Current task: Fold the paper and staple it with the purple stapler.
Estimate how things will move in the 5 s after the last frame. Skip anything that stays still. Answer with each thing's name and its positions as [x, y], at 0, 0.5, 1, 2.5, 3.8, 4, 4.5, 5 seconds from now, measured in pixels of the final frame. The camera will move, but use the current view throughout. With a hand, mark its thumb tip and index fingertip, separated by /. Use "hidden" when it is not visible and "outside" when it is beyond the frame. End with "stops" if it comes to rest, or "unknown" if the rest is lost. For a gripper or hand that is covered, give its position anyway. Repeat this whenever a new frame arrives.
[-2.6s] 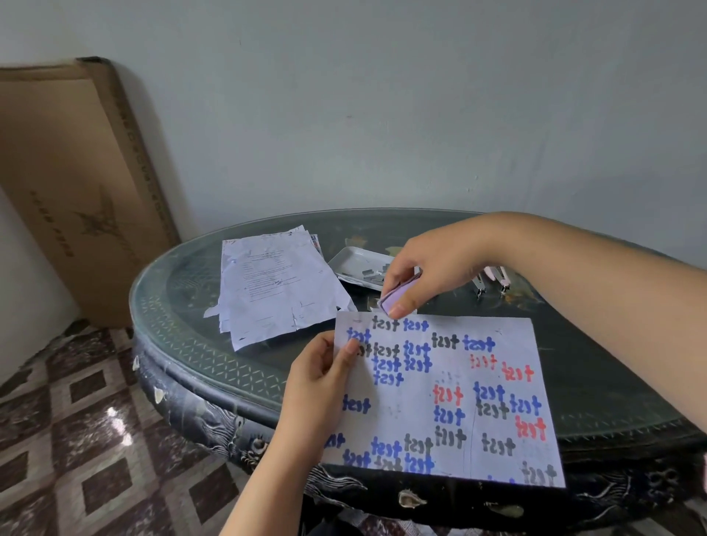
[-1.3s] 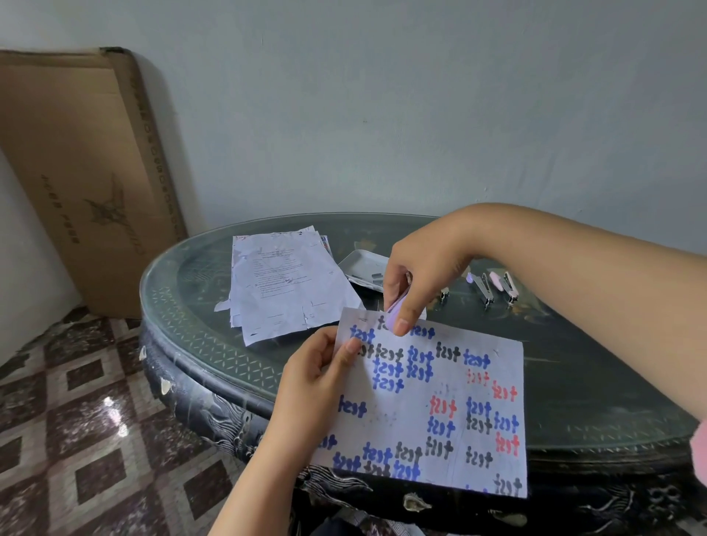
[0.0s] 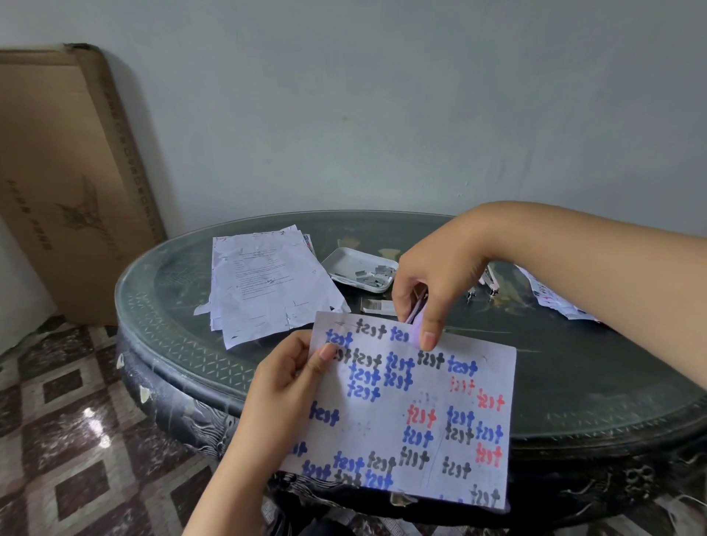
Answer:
folded paper with colorful "test" writing: [400, 409] [412, 415] [420, 417] [411, 420] [409, 411] [407, 411] [398, 405] [392, 400]
purple stapler: [418, 320] [417, 327] [423, 331] [424, 358] [479, 350] [475, 350] [477, 349] [486, 333]
left hand: [332, 349]/[340, 356] [337, 355]/[346, 362] [345, 361]/[354, 364] [351, 370]/[355, 379] [329, 350]/[334, 362] [328, 354]/[329, 371] [325, 353]/[333, 369] [317, 346]/[324, 361]
right hand: [417, 352]/[410, 338] [415, 358]/[406, 336] [418, 366]/[411, 342] [409, 382]/[437, 367] [470, 380]/[467, 363] [464, 378]/[468, 354] [462, 376]/[468, 363] [472, 339]/[474, 339]

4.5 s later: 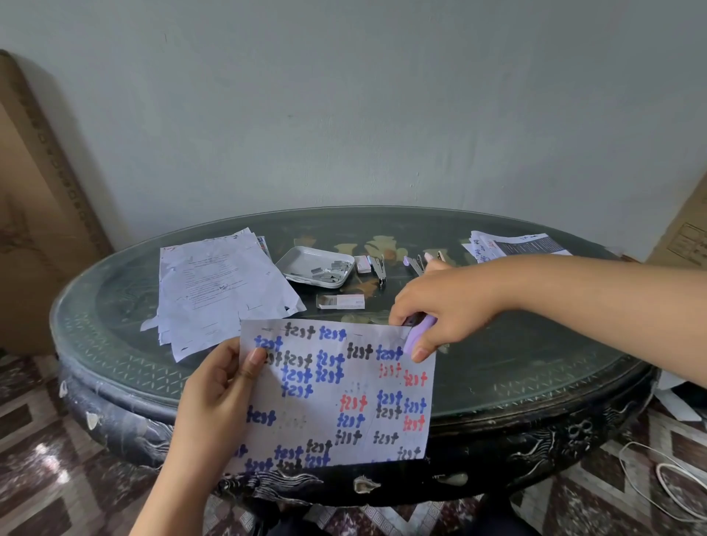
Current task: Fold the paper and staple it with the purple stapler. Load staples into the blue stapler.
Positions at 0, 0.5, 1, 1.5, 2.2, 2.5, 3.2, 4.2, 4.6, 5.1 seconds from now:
folded paper with colorful "test" writing: [331, 396] [327, 393] [337, 386] [437, 358] [603, 271] [575, 274] [541, 263] stops
purple stapler: [418, 333] [432, 316] hidden hidden hidden hidden hidden [404, 283] [394, 264] [396, 267]
left hand: [265, 354]/[276, 368] [257, 348]/[267, 361] [274, 334]/[275, 353] [392, 282]/[392, 285] [545, 273]/[532, 252] [543, 273]/[529, 255] [540, 259]/[524, 237] [315, 275]/[305, 268] [312, 286]/[303, 288] [313, 282]/[304, 280]
right hand: [405, 359]/[410, 346] [419, 324]/[422, 323] [423, 322]/[431, 331] [480, 332]/[469, 329] [637, 261]/[632, 258] [607, 264]/[606, 268] [570, 264]/[577, 252] [399, 288]/[412, 296] [393, 264]/[406, 276] [380, 267]/[387, 274]

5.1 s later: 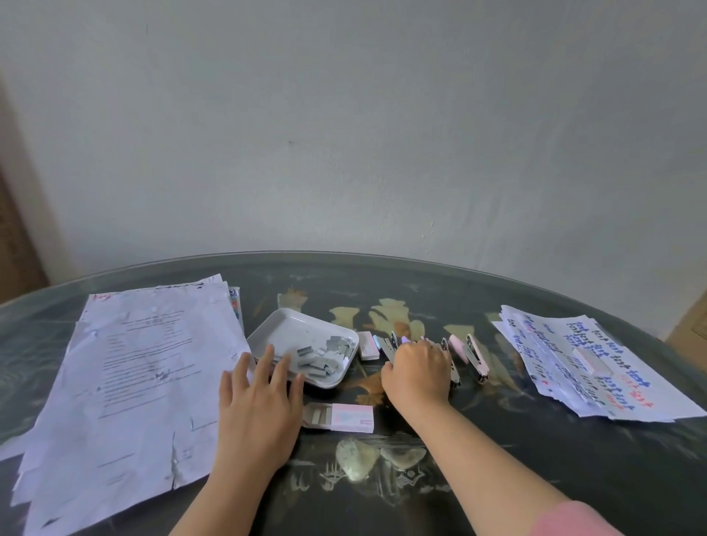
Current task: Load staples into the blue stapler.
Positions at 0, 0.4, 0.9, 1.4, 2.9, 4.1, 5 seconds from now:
blue stapler: [388, 347] [409, 439] outside outside outside outside outside
left hand: [299, 382]/[287, 367] [311, 408]/[309, 398] outside/[358, 512] outside/[362, 517] outside outside outside
right hand: [394, 357]/[403, 365] [409, 453]/[426, 470] outside outside [464, 506]/[491, 449] outside outside

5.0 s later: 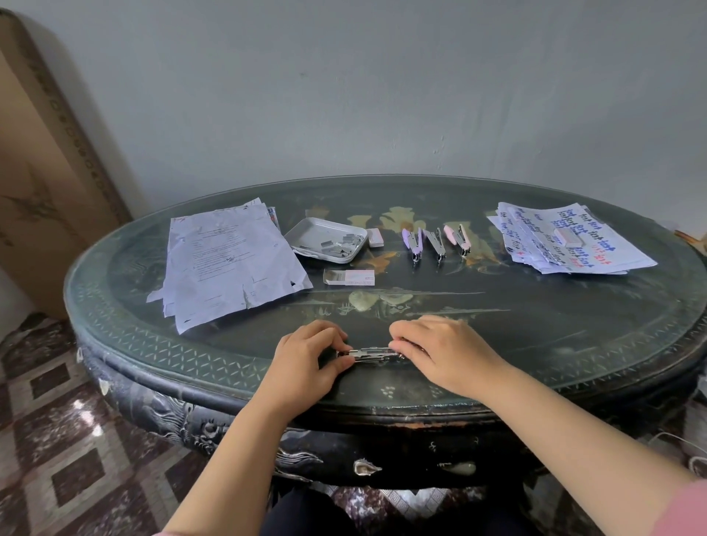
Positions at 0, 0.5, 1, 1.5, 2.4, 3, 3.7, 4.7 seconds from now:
blue stapler: [376, 354] [371, 355] [371, 356] [369, 356] [387, 344] stops
short strip of staples: hidden hidden hidden hidden [402, 296] [349, 242] hidden hidden
short strip of staples: hidden hidden hidden hidden hidden hidden [330, 273] [373, 292]
left hand: [352, 361]/[341, 359] [353, 362]/[343, 360] [354, 363]/[343, 360] [355, 362]/[345, 359] [351, 349]/[343, 345] [308, 298]/[300, 287] [308, 302]/[299, 290] [330, 313]/[330, 305]
right hand: [394, 344]/[401, 346] [396, 344]/[366, 356] [388, 343]/[355, 355] [389, 346]/[373, 352] [404, 305]/[395, 295] [360, 252]/[348, 249] [334, 268]/[327, 272] [370, 305]/[364, 298]

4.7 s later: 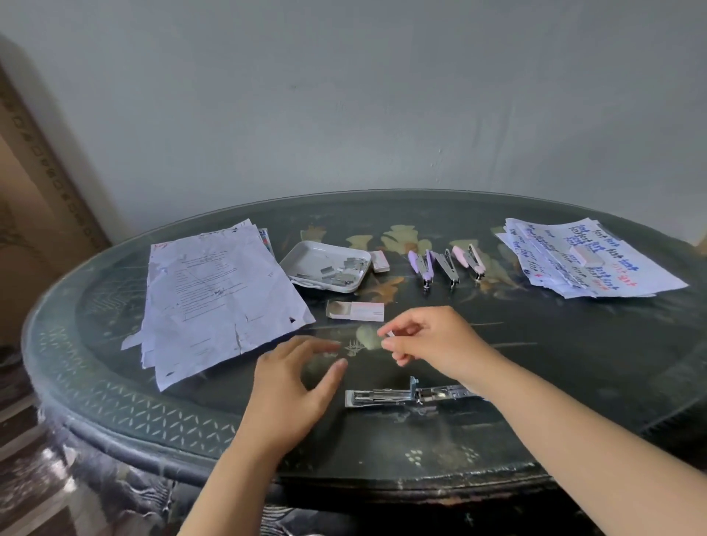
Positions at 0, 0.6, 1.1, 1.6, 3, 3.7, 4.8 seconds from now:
blue stapler: [413, 395] [399, 400] [384, 403] [385, 403] [392, 405] stops
short strip of staples: [390, 334] [390, 373] [383, 392] [384, 392] [389, 396] [388, 397] hidden
left hand: [342, 364]/[340, 350] [370, 406]/[371, 391] stops
right hand: [387, 349]/[380, 341] [389, 384]/[373, 366] [388, 397]/[377, 388] [389, 398]/[377, 390] [404, 404]/[395, 398] [404, 403]/[398, 399] [409, 398]/[406, 393]

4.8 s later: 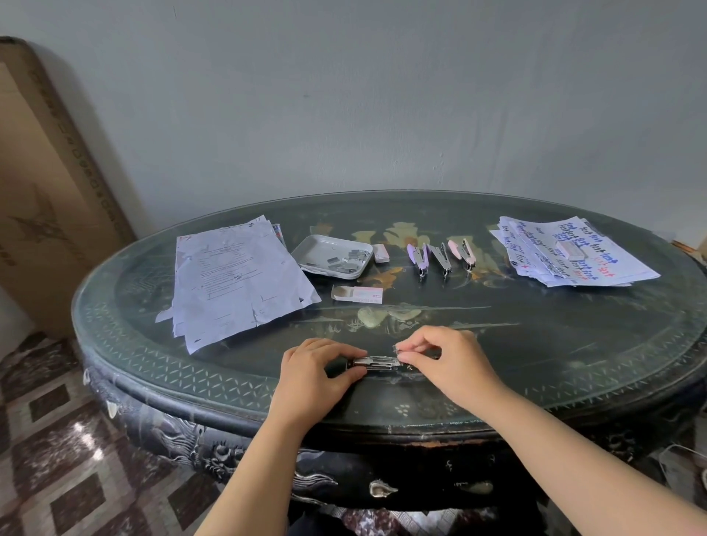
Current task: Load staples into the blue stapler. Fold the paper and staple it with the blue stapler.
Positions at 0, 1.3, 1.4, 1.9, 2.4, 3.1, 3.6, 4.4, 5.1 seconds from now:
blue stapler: [384, 364] [390, 361] [390, 362] [392, 364] [466, 332] stops
worn white printed sheet: [241, 282] [241, 282] [241, 282] [241, 282] [241, 282] [221, 276] [234, 295] [401, 346] [382, 358]
left hand: [365, 370]/[363, 355] [383, 400]/[369, 340] [384, 392]/[369, 346] [380, 380]/[368, 342] [363, 360]/[349, 328] [194, 319]/[171, 307] [157, 341]/[176, 307] [344, 379]/[347, 353] [355, 387]/[332, 352]
right hand: [399, 361]/[396, 356] [389, 384]/[382, 349] [385, 386]/[381, 344] [383, 379]/[387, 363] [469, 347]/[482, 336] [291, 285]/[311, 283] [319, 306]/[285, 310] [461, 378]/[456, 373] [427, 377]/[447, 332]

